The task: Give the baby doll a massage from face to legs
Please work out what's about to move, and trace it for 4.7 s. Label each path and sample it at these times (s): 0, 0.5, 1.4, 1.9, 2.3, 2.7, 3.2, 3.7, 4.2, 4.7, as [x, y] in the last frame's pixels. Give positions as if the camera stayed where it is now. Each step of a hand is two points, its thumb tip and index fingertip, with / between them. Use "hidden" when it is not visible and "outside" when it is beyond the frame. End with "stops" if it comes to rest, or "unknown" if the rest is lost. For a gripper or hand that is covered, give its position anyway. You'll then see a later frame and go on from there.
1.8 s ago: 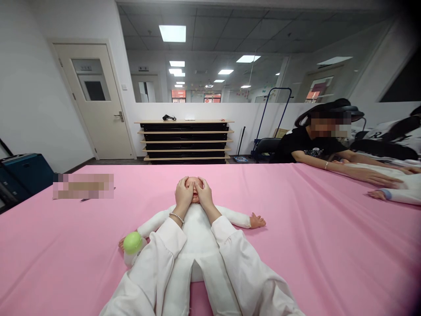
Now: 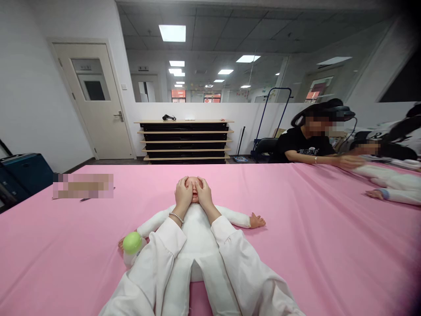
left hand: [190, 182]/[189, 177] [191, 183]/[189, 177] [190, 182]/[189, 177] [190, 184]/[189, 177] [186, 183]/[188, 177] [186, 183]/[187, 177] [197, 200]/[185, 182] [192, 198]/[184, 183] [197, 200]/[185, 182] [190, 194]/[185, 182]
right hand: [197, 182]/[196, 177] [197, 182]/[197, 177] [198, 182]/[196, 177] [197, 183]/[197, 177] [201, 186]/[196, 177] [200, 185]/[196, 176] [193, 199]/[202, 183] [195, 196]/[201, 183] [194, 199]/[201, 182] [199, 193]/[202, 183]

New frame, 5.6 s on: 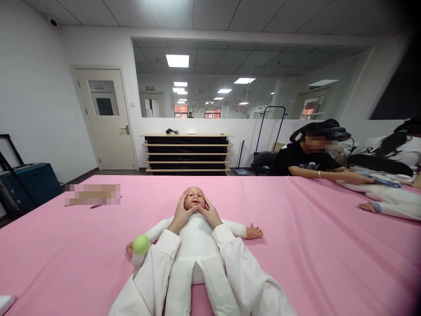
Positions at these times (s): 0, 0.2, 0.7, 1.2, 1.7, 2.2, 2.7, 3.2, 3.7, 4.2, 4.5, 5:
left hand: [197, 206]/[188, 192] [195, 205]/[188, 192] [197, 208]/[188, 192] [190, 201]/[188, 193] [195, 207]/[188, 192] stops

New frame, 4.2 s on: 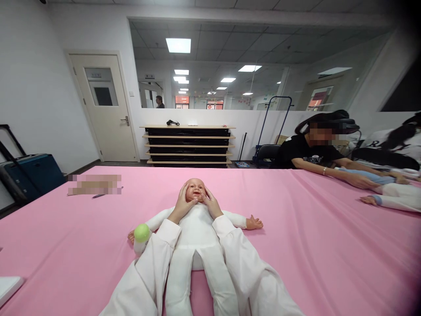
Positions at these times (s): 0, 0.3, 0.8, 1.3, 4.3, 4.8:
left hand: [196, 198]/[189, 184] [196, 197]/[188, 184] [196, 197]/[189, 183] [191, 195]/[188, 183] [170, 238]/[176, 229] [170, 238]/[176, 229]

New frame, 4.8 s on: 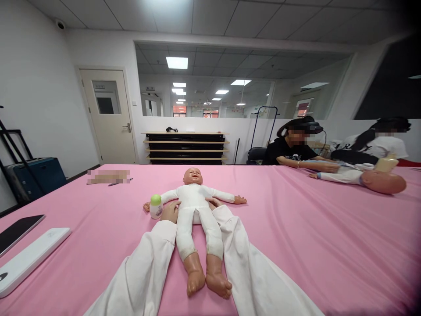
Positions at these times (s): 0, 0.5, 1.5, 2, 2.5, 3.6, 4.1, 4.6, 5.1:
left hand: [177, 208]/[182, 202] [159, 204]/[148, 192] [167, 202]/[156, 190] [192, 205]/[189, 189] [192, 205]/[190, 192] [191, 202]/[194, 194] [184, 198]/[182, 193] [192, 204]/[195, 196] [187, 198]/[183, 191]

